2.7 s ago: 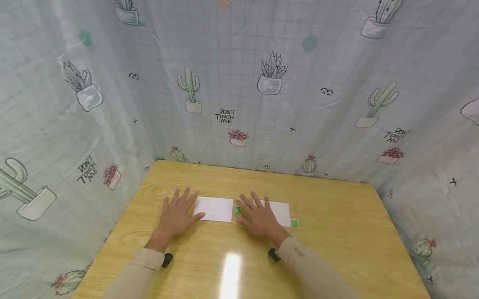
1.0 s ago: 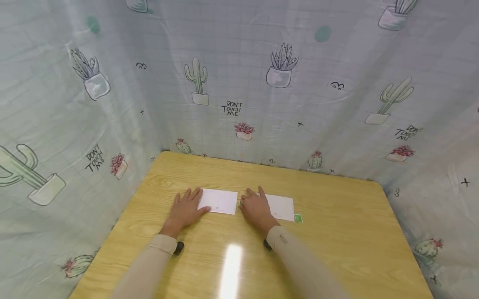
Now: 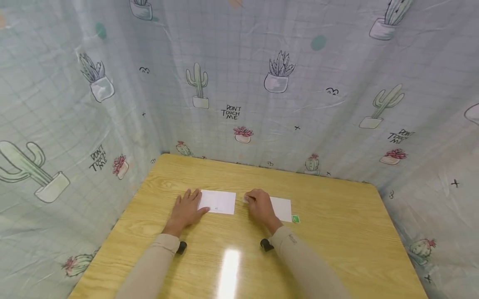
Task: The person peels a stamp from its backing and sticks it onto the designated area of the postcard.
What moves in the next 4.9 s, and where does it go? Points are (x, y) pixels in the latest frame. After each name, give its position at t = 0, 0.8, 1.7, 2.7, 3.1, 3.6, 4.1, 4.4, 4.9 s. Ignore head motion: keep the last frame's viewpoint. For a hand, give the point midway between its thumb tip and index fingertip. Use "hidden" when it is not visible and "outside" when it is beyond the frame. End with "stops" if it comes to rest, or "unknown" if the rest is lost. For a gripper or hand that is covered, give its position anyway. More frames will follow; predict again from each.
green postage stamp: (245, 200) (243, 189) (239, 184) (234, 187) (234, 187) (231, 188) stops
left hand: (202, 200) (202, 202) (216, 194) (231, 186) (230, 188) (229, 187) (226, 190) stops
right hand: (243, 197) (242, 186) (238, 181) (235, 185) (233, 189) (228, 193) stops

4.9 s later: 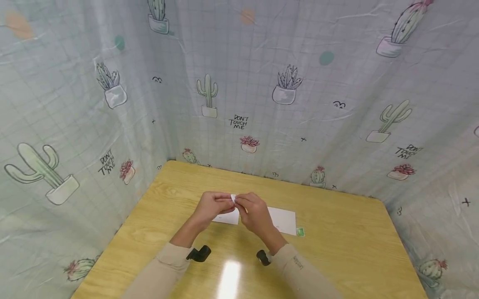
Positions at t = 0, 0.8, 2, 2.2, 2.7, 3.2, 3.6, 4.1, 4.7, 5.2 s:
small white stamp backing paper: hidden hidden hidden hidden hidden hidden hidden (239, 192) (244, 193) (248, 198)
right hand: (233, 203) (233, 204) (231, 204) (231, 204) (233, 203) (234, 199) (235, 198) (239, 194) (245, 196) (249, 200)

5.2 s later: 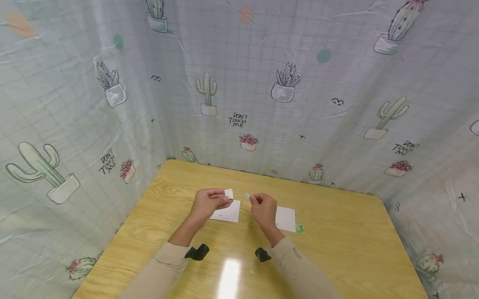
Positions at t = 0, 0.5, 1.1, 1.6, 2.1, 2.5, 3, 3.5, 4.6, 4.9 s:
small white stamp backing paper: (248, 196) (249, 204) hidden hidden hidden hidden (249, 217) stops
right hand: (249, 198) (250, 206) (244, 209) (228, 203) (230, 197) (232, 195) (233, 188) stops

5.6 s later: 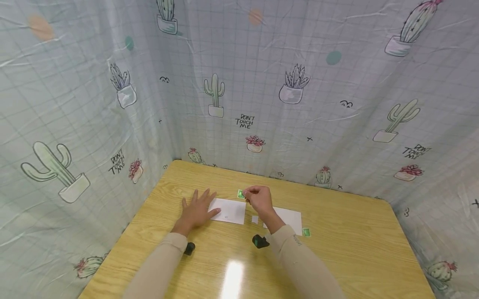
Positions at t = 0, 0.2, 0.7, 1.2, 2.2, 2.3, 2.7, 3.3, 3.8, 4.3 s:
green postage stamp: (241, 194) (241, 194) (243, 196) (243, 198) (243, 200) (243, 200) (242, 200) (242, 203) stops
right hand: (242, 192) (242, 193) (244, 194) (243, 197) (243, 198) (243, 198) (243, 198) (241, 201) stops

